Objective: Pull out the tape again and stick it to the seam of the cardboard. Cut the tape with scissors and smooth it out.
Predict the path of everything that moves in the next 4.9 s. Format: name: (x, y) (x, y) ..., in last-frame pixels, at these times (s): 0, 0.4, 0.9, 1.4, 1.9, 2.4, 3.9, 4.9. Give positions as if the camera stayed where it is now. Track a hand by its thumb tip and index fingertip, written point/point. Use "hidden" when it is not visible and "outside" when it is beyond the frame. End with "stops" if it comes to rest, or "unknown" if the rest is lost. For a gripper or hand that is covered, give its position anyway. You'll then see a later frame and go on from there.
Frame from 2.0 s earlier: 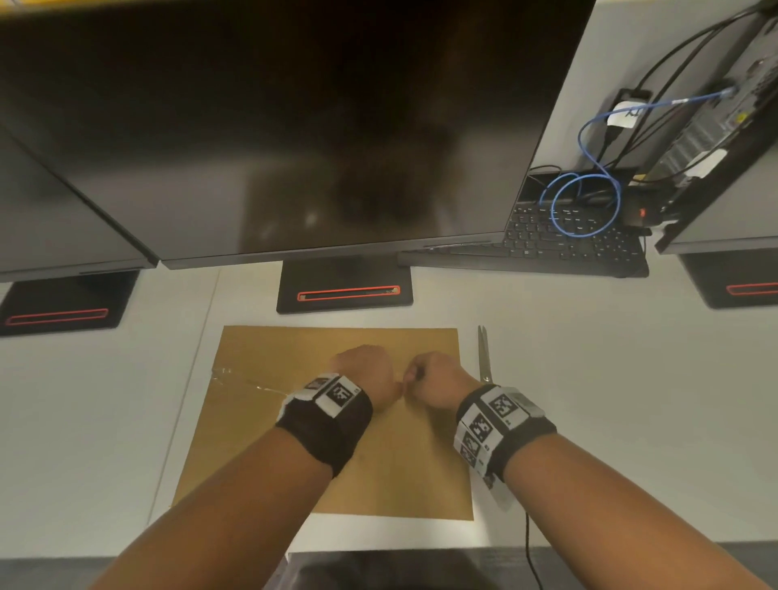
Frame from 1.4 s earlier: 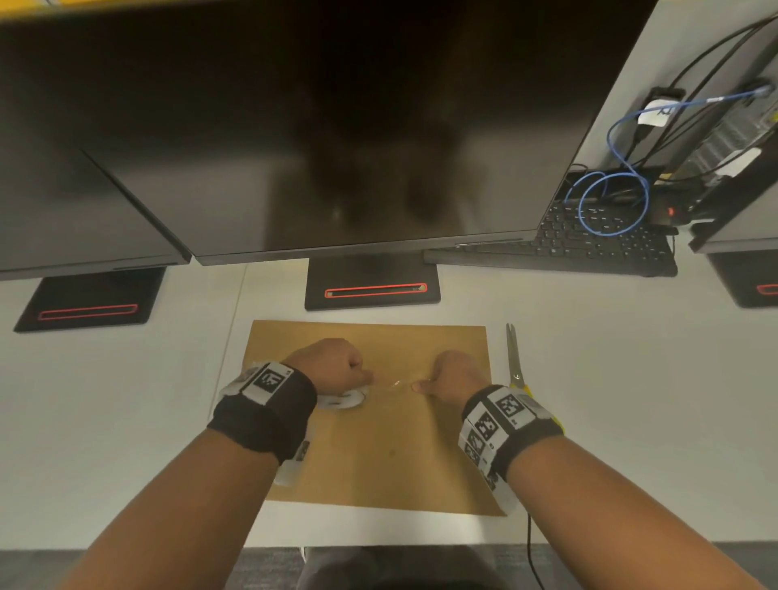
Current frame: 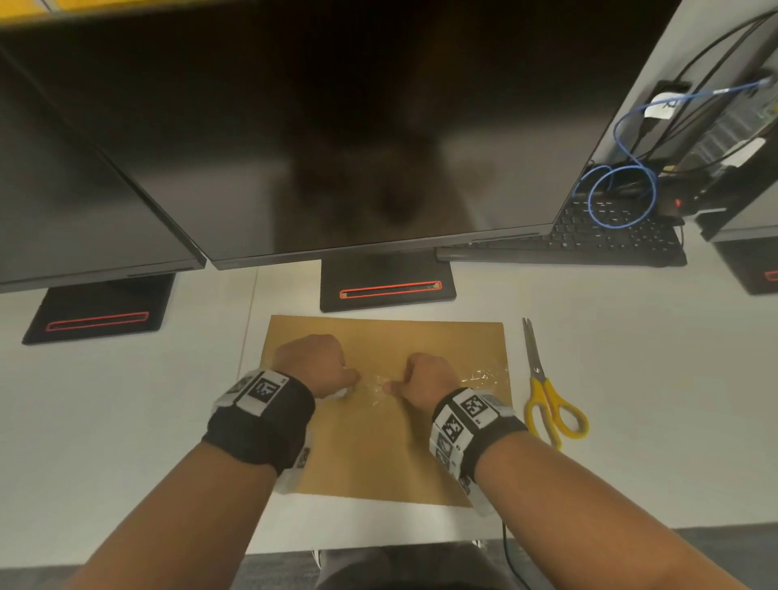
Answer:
roll of clear tape: (328, 387) (321, 381) (312, 373) (328, 368) stops
yellow-handled scissors: (542, 387) (542, 387) (542, 387) (542, 387) (539, 377) (451, 374) (423, 397) (444, 377)
left hand: (360, 372)/(332, 388) (339, 371)/(332, 374) (340, 391)/(333, 385) (392, 384)/(388, 355) (396, 384)/(389, 352) (395, 356)/(387, 345) (360, 377)/(370, 368) (358, 377)/(367, 361)
right hand: (383, 384)/(409, 378) (377, 382)/(406, 375) (384, 383)/(409, 384) (476, 370)/(476, 357) (531, 373)/(537, 359) (443, 378)/(430, 349) (454, 411)/(420, 383) (473, 390)/(446, 369)

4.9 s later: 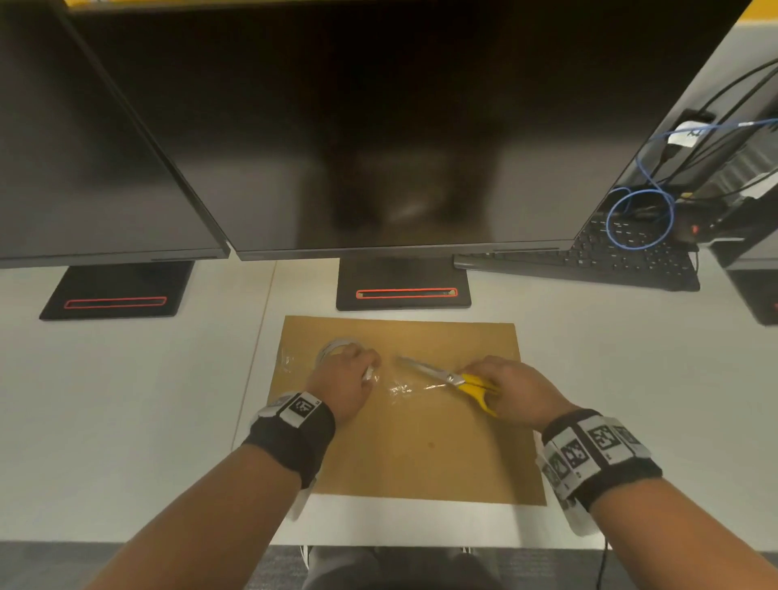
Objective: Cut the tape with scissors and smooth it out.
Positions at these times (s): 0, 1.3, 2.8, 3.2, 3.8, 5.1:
roll of clear tape: (343, 361) (350, 365) (353, 433) (374, 414) (379, 434) (373, 455)
yellow-handled scissors: (457, 382) (261, 381) (216, 399) stops
left hand: (371, 377)/(381, 361) (249, 359)/(254, 361) (321, 380)/(331, 355) (331, 375)/(334, 354) (368, 378)/(381, 358) (419, 417)/(408, 379)
right hand: (484, 398)/(458, 375) (347, 388)/(347, 368) (380, 463)/(372, 462) (400, 433)/(391, 401) (409, 448)/(401, 438) (450, 409)/(485, 356)

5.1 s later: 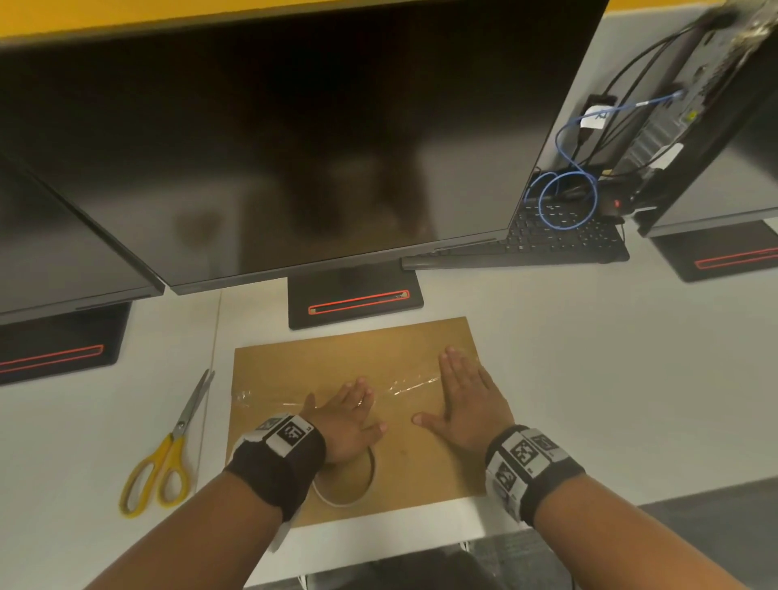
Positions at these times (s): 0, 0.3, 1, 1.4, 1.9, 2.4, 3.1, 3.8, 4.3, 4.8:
roll of clear tape: (344, 476) (344, 476) (344, 476) (344, 476) (344, 476) (344, 476) (344, 476) (336, 472) (420, 413) (530, 405)
left hand: (385, 426)/(371, 389) (384, 425)/(372, 390) (314, 441)/(338, 406) (284, 445)/(282, 393) (287, 451)/(274, 390) (286, 427)/(269, 384) (315, 415)/(323, 377) (319, 416)/(324, 377) (375, 402)/(374, 357) (461, 402)/(463, 359)
right hand: (414, 413)/(444, 353) (414, 416)/(452, 350) (365, 418)/(330, 387) (360, 416)/(326, 394) (362, 409)/(326, 397) (364, 412)/(331, 401) (407, 408)/(402, 374) (350, 463)/(353, 443) (446, 396)/(435, 393) (563, 400)/(554, 393)

